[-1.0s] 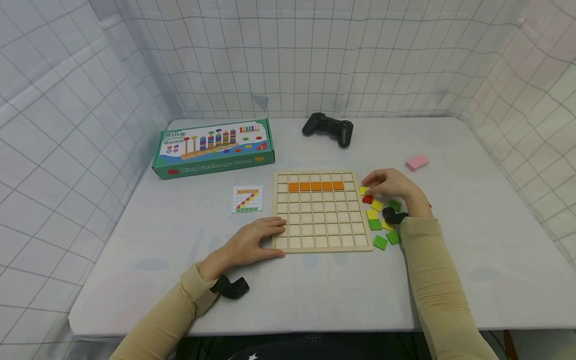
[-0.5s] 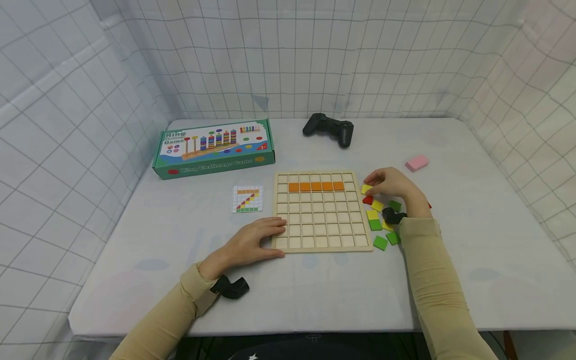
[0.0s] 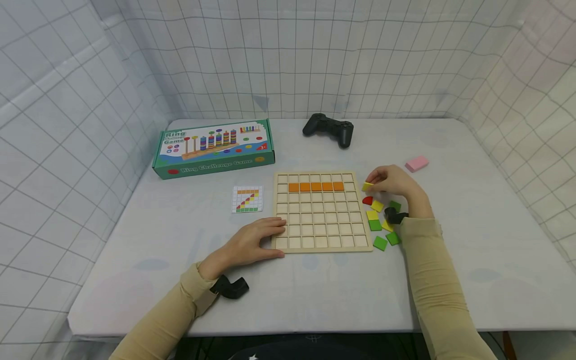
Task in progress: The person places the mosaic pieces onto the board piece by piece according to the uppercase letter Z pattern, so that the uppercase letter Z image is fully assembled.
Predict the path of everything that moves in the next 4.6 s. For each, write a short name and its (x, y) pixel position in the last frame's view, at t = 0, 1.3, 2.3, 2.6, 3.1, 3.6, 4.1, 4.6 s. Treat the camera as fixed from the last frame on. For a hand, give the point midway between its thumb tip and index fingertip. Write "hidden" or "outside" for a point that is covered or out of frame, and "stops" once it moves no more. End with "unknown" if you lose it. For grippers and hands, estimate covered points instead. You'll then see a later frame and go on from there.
yellow square tile: (367, 186) (340, 194) stops
right hand: (359, 186) (332, 190) (357, 191) (365, 195) (366, 199) (366, 201) stops

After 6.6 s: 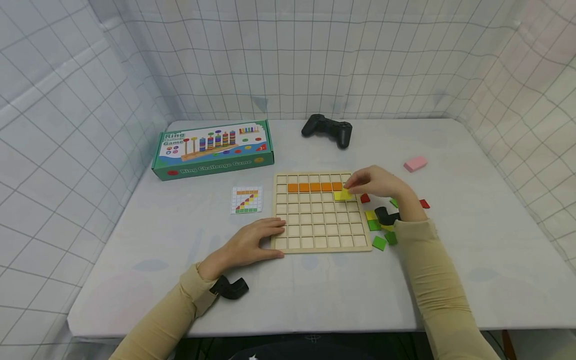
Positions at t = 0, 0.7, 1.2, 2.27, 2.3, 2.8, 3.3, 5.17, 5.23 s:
yellow square tile: (347, 194) (329, 206) stops
right hand: (338, 190) (321, 201) (335, 188) (361, 193) (361, 194) (361, 206) (363, 210) (357, 208) (353, 208)

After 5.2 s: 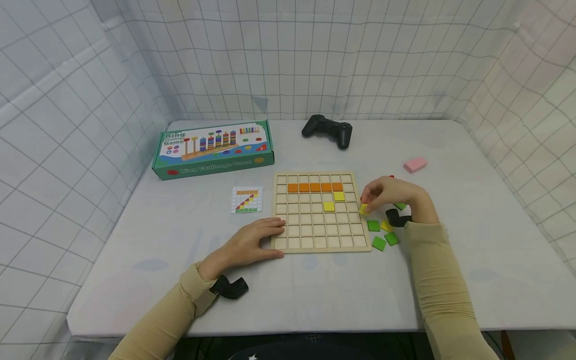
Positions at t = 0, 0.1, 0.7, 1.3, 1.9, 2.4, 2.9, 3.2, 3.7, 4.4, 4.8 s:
yellow square tile: (364, 209) (362, 209) (331, 214) (318, 217) stops
right hand: (356, 209) (353, 208) (321, 210) (306, 213) (324, 202) (354, 197) (367, 203) (369, 207) (372, 214) (376, 220) (378, 223)

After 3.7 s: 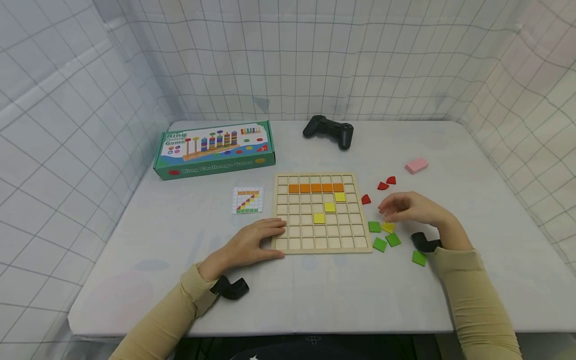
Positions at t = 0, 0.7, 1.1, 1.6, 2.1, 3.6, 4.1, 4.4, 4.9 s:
yellow square tile: (388, 227) (388, 227) (388, 227) (388, 227) (391, 222) (307, 229) stops
right hand: (373, 215) (377, 221) (379, 224) (378, 226) (378, 224) (300, 225) (301, 221) (309, 208) (339, 179)

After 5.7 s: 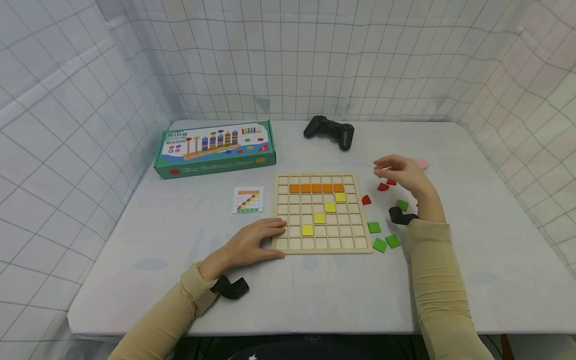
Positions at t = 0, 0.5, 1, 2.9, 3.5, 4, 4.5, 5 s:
red quarter-circle tile: (383, 187) (383, 187) (383, 187) (369, 184) (337, 191) (329, 198) stops
right hand: (366, 168) (368, 174) (370, 178) (358, 180) (328, 187) (322, 194) (325, 191) (342, 183)

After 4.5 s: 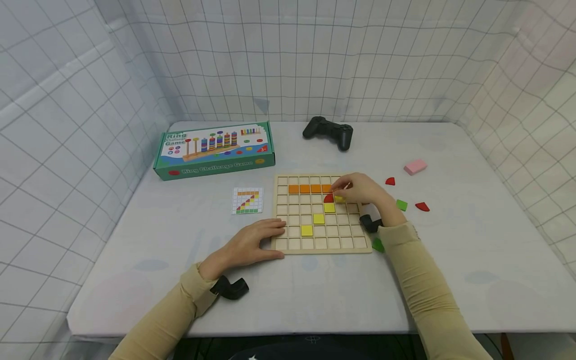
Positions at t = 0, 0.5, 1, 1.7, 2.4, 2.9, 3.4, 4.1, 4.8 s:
red quarter-circle tile: (365, 200) (365, 200) (365, 200) (365, 200) (364, 200) (365, 198) (364, 189) (326, 199) (318, 209)
right hand: (324, 191) (341, 183) (351, 189) (358, 194) (357, 198) (358, 199) (357, 188) (321, 195) (312, 206)

